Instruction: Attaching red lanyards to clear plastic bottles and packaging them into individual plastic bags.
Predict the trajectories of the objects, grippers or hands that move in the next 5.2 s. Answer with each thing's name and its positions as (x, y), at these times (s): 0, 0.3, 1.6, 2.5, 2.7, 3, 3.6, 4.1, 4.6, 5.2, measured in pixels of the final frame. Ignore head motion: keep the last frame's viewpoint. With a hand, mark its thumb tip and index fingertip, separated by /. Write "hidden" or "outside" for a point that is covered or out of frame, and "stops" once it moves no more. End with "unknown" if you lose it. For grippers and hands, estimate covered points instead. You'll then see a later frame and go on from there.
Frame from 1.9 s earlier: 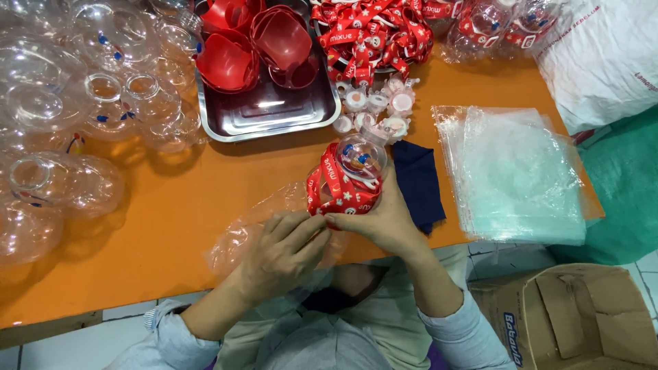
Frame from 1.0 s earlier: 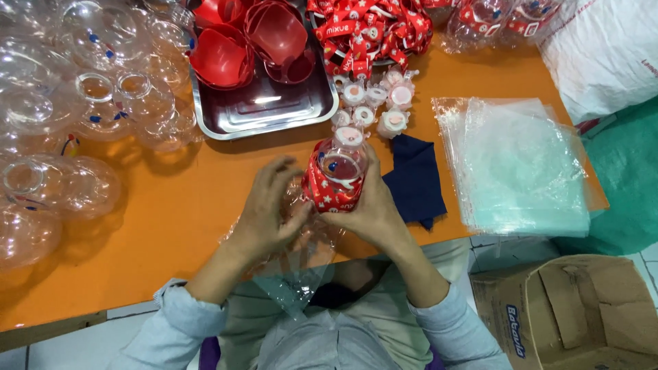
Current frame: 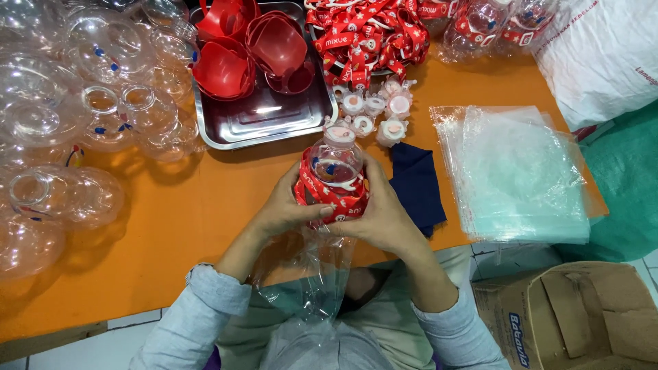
clear bottle with red lanyard and crown cap: (334, 177) (312, 169) (310, 167) (309, 187) (305, 188) (304, 192) (305, 215) (342, 196) (358, 200) (357, 200)
clear plastic bag: (306, 269) (302, 272) (305, 273) (295, 285) (293, 289) (293, 286) (319, 298) (324, 271) (325, 262) (328, 255)
left hand: (336, 219)/(329, 166) (314, 192)/(311, 159) (310, 186)/(315, 168) (296, 196)/(315, 188) (288, 198)/(309, 189) (288, 204)/(313, 195) (297, 249)/(324, 210) (337, 255)/(312, 143) (323, 202)/(308, 200) (312, 191)/(318, 192)
right hand: (314, 236)/(346, 152) (341, 215)/(359, 156) (342, 195)/(342, 168) (360, 211)/(357, 178) (358, 215)/(353, 186) (351, 209)/(349, 205) (345, 194)/(337, 189) (318, 226)/(334, 172) (338, 225)/(353, 185) (335, 223)/(346, 189)

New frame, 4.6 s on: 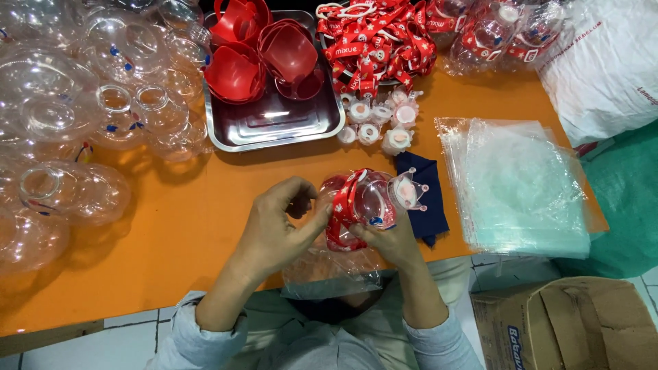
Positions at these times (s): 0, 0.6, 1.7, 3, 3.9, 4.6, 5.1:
clear bottle with red lanyard and crown cap: (365, 205) (365, 204) (372, 205) (372, 210) (369, 209) (343, 194) (339, 195)
clear plastic bag: (331, 265) (335, 257) (350, 232) (352, 207) (355, 208) (350, 247) (352, 254)
left hand: (332, 204)/(317, 202) (321, 193)/(327, 195) (324, 196)/(327, 199) (346, 206)/(344, 205) (357, 194)/(370, 184) (360, 183)/(353, 172) (352, 166)/(349, 174)
right hand: (344, 229)/(360, 190) (342, 226)/(354, 193) (346, 219)/(371, 181) (345, 235)/(386, 193) (345, 231)/(378, 187) (362, 226)/(379, 165) (364, 218)/(364, 211)

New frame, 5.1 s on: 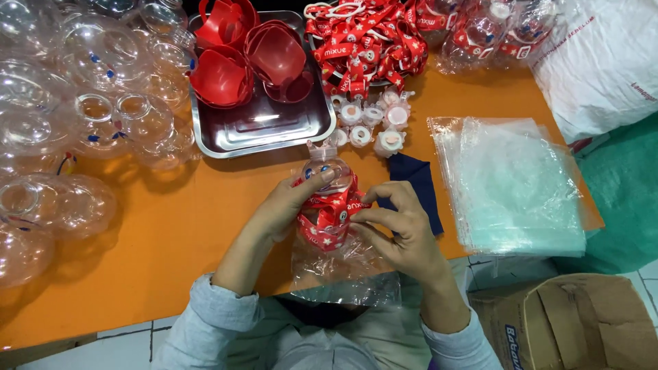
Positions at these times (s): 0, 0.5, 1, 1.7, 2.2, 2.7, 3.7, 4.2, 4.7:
clear bottle with red lanyard and crown cap: (328, 200) (329, 205) (328, 206) (317, 198) (312, 176) (311, 179) (314, 176) (309, 185) (307, 183)
clear plastic bag: (342, 262) (342, 266) (339, 267) (338, 235) (319, 189) (319, 190) (321, 189) (315, 191) (306, 188)
left hand: (340, 172)/(339, 178) (346, 187)/(336, 187) (349, 191)/(336, 187) (335, 206)/(322, 169) (329, 192)/(312, 131) (324, 197)/(310, 131) (324, 190)/(314, 134) (298, 188)/(285, 139) (277, 159)/(280, 155)
right hand: (353, 225)/(352, 218) (346, 227)/(345, 212) (344, 231)/(337, 221) (385, 200)/(381, 186) (348, 170)/(346, 164) (349, 162)/(344, 169) (360, 159)/(355, 161) (350, 170)/(350, 156) (290, 202)/(325, 120)

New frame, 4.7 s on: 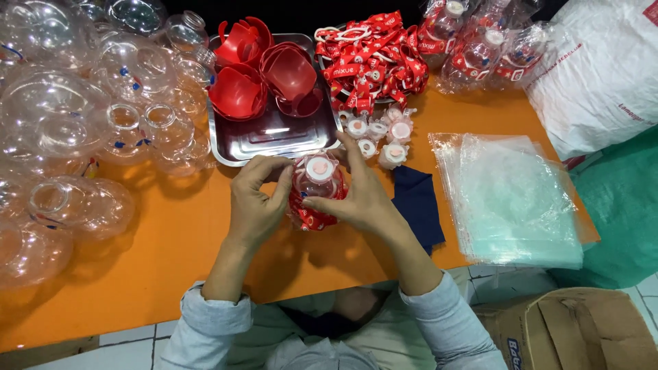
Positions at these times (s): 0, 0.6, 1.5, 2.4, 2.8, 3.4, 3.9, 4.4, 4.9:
clear bottle with red lanyard and crown cap: (318, 191) (330, 187) (322, 193) (319, 180) (317, 177) (332, 177) (342, 177) (341, 181) (332, 186)
clear plastic bag: (318, 195) (329, 193) (323, 197) (321, 194) (317, 196) (331, 190) (342, 186) (340, 185) (328, 191)
left hand: (292, 168)/(295, 164) (315, 149)/(321, 147) (285, 195)/(281, 195) (308, 213)/(307, 222) (293, 189)/(294, 197) (306, 187)/(301, 197) (309, 162)/(309, 170) (324, 147)/(320, 153) (329, 140)/(332, 140)
right hand: (303, 208)/(337, 133) (312, 195)/(327, 151) (314, 231)/(331, 173) (319, 210)/(319, 125) (322, 199)/(323, 110) (348, 203)/(343, 111) (341, 179)/(363, 138) (348, 166)/(357, 164) (339, 172)/(348, 172)

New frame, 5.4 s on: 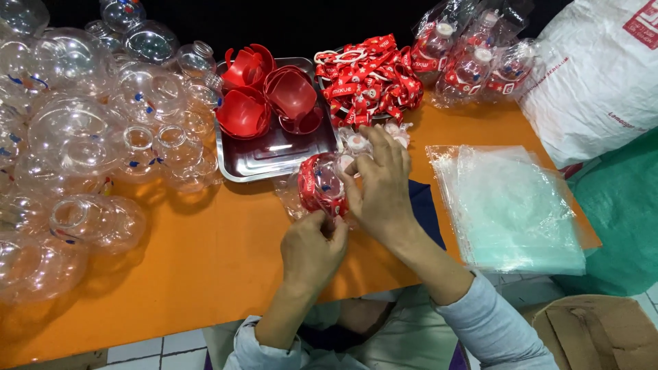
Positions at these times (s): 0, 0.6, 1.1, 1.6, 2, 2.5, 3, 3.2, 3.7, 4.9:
clear bottle with red lanyard and crown cap: (327, 183) (326, 203) (335, 200) (334, 189) (324, 186) (318, 195) (306, 212) (313, 217) (325, 208) (324, 209)
clear plastic bag: (319, 188) (327, 207) (336, 201) (336, 177) (325, 181) (316, 189) (306, 208) (314, 208) (320, 197) (325, 205)
left hand: (342, 220)/(332, 236) (310, 211)/(301, 208) (329, 187)/(316, 160) (317, 171)/(314, 179) (300, 169)/(303, 174) (293, 165)/(294, 174) (274, 194)/(264, 195) (315, 202)/(283, 163) (328, 185)/(306, 164) (318, 193)/(314, 180)
right hand: (342, 175)/(354, 179) (325, 195)/(338, 193) (345, 208)/(370, 156) (346, 172)/(376, 123) (318, 182)/(335, 158) (317, 184)/(335, 167) (327, 204)/(351, 144) (343, 196)/(341, 173) (337, 173)/(332, 167) (331, 267)/(335, 246)

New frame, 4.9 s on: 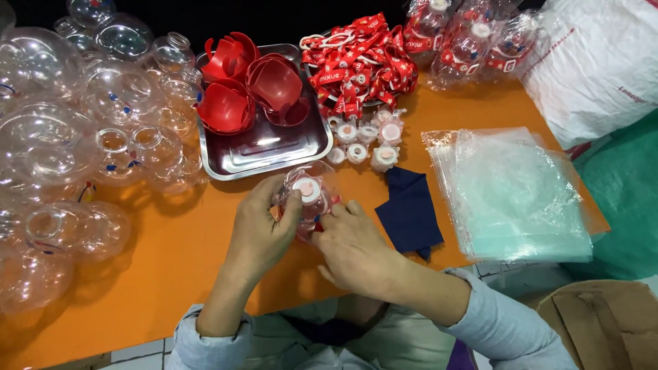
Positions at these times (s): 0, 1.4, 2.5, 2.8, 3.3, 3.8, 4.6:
left hand: (299, 191)/(296, 176) (255, 201)/(267, 174) (286, 214)/(280, 213) (263, 206)/(252, 208) (279, 210)/(280, 206) (276, 196)/(282, 191) (274, 201)/(284, 192)
right hand: (320, 266)/(324, 243) (354, 178)/(355, 167) (330, 209)/(330, 194) (334, 202)/(350, 197) (342, 197)/(360, 192) (348, 192)/(351, 179) (340, 198)/(369, 155)

